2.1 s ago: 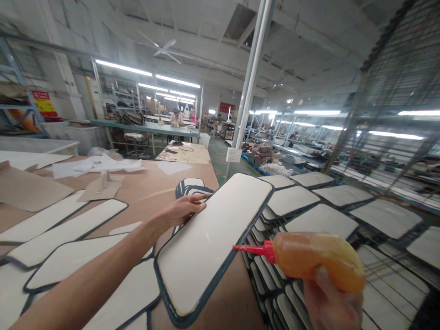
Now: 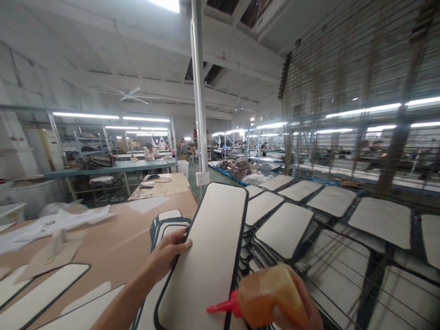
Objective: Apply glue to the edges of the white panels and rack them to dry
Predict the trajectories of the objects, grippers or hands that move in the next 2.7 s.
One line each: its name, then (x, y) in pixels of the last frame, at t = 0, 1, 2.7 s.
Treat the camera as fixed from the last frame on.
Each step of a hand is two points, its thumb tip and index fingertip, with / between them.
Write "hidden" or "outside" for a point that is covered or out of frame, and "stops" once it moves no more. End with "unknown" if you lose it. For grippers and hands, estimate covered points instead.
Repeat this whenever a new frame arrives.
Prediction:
glue squeeze bottle with red nozzle: (267, 295) (249, 259) hidden
white panel with dark border: (208, 257) (212, 250) (350, 292)
left hand: (198, 244)/(203, 229) (201, 240)/(209, 226) (325, 283)/(333, 271)
right hand: (278, 298)/(289, 268) (256, 260)/(267, 239) unknown

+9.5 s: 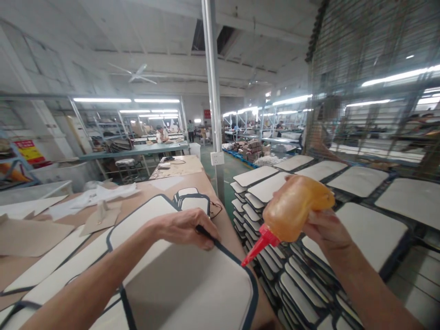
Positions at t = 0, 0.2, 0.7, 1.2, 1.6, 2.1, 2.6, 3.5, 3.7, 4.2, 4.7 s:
glue squeeze bottle with red nozzle: (294, 209) (274, 207) (265, 202) (289, 216) (306, 225) (324, 234) (338, 239) (303, 223) (293, 221) (280, 222) (280, 228)
white panel with dark border: (182, 289) (171, 281) (162, 267) (177, 256) (184, 253) (193, 254) (203, 248) (205, 242) (202, 242) (198, 247) (200, 250)
left hand: (214, 251)/(220, 258) (205, 247)/(214, 253) (191, 232)/(195, 237) (198, 215)/(201, 222) (208, 213)/(216, 215) (211, 211)/(218, 209) (212, 210)/(214, 207) (204, 207)/(204, 208) (202, 206)/(202, 209) (200, 204)/(198, 209) (206, 201)/(201, 204)
right hand: (304, 211)/(290, 180) (283, 208)/(272, 180) (271, 204)/(270, 176) (295, 217)/(305, 194) (313, 226)/(315, 201) (331, 235)/(331, 207) (340, 241)/(356, 223) (302, 224)/(317, 212) (293, 222)/(306, 209) (282, 222)/(294, 206) (281, 228)/(293, 207)

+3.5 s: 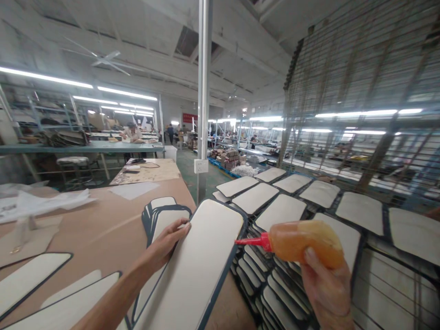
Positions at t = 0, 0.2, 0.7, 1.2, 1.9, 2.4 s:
glue squeeze bottle with red nozzle: (302, 242) (294, 241) (281, 241) (281, 249) (284, 259) (280, 264)
white panel with dark border: (194, 270) (190, 272) (186, 279) (186, 282) (193, 268) (186, 256)
left hand: (194, 226)/(191, 227) (190, 225)/(188, 227) (189, 223)/(184, 227) (195, 217)/(188, 221) (193, 210)/(186, 214) (182, 208)/(178, 211)
right hand: (304, 244)/(313, 229) (296, 242)/(304, 227) (285, 243)/(292, 224) (286, 250)/(291, 224) (288, 263)/(291, 230) (285, 266)/(286, 234)

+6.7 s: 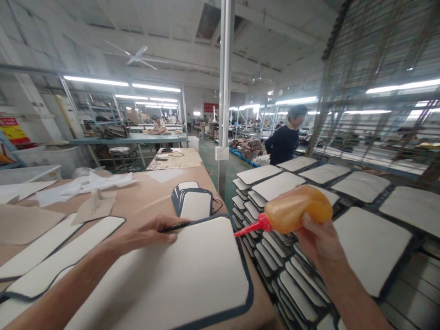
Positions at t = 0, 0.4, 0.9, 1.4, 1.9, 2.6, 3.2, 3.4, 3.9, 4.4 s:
glue squeeze bottle with red nozzle: (294, 209) (293, 210) (299, 227) (303, 234) (312, 234) (309, 235) (315, 239) (319, 243) (328, 253) (341, 267)
white panel with dark border: (192, 272) (160, 290) (154, 287) (155, 278) (174, 263) (197, 252) (209, 245) (214, 242) (226, 240) (236, 232)
right hand: (301, 212)/(303, 190) (301, 213)/(299, 193) (308, 231)/(305, 199) (311, 236)/(311, 200) (313, 237)/(331, 213) (308, 237)/(325, 219) (318, 242)/(333, 221) (322, 245)/(338, 221) (334, 255)/(346, 228) (347, 271)/(356, 239)

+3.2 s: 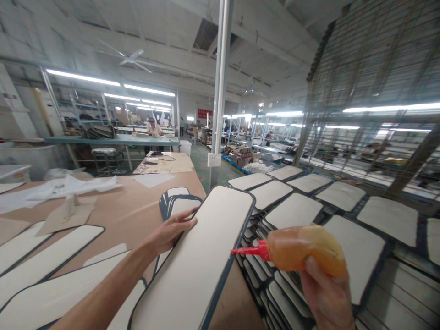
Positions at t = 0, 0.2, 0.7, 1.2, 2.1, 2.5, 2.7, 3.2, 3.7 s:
glue squeeze bottle with red nozzle: (302, 249) (306, 253) (315, 263) (327, 277) (327, 228) (312, 265) (313, 269) (314, 269) (429, 299)
white panel with dark border: (198, 257) (204, 254) (217, 252) (227, 242) (245, 250) (247, 234) (245, 233) (252, 229) (303, 254)
left hand: (201, 221)/(201, 208) (206, 217)/(206, 205) (219, 209)/(218, 198) (225, 204)/(225, 196) (242, 215)/(240, 205) (239, 218)/(244, 199) (239, 217)/(245, 199) (244, 216)/(253, 199) (283, 233)/(286, 210)
right hand: (306, 252)/(318, 230) (309, 255)/(323, 231) (320, 265)/(330, 237) (332, 281)/(339, 248) (332, 231)/(349, 218) (318, 271)/(333, 253) (320, 270)/(341, 254) (326, 276)/(354, 261) (439, 315)/outside

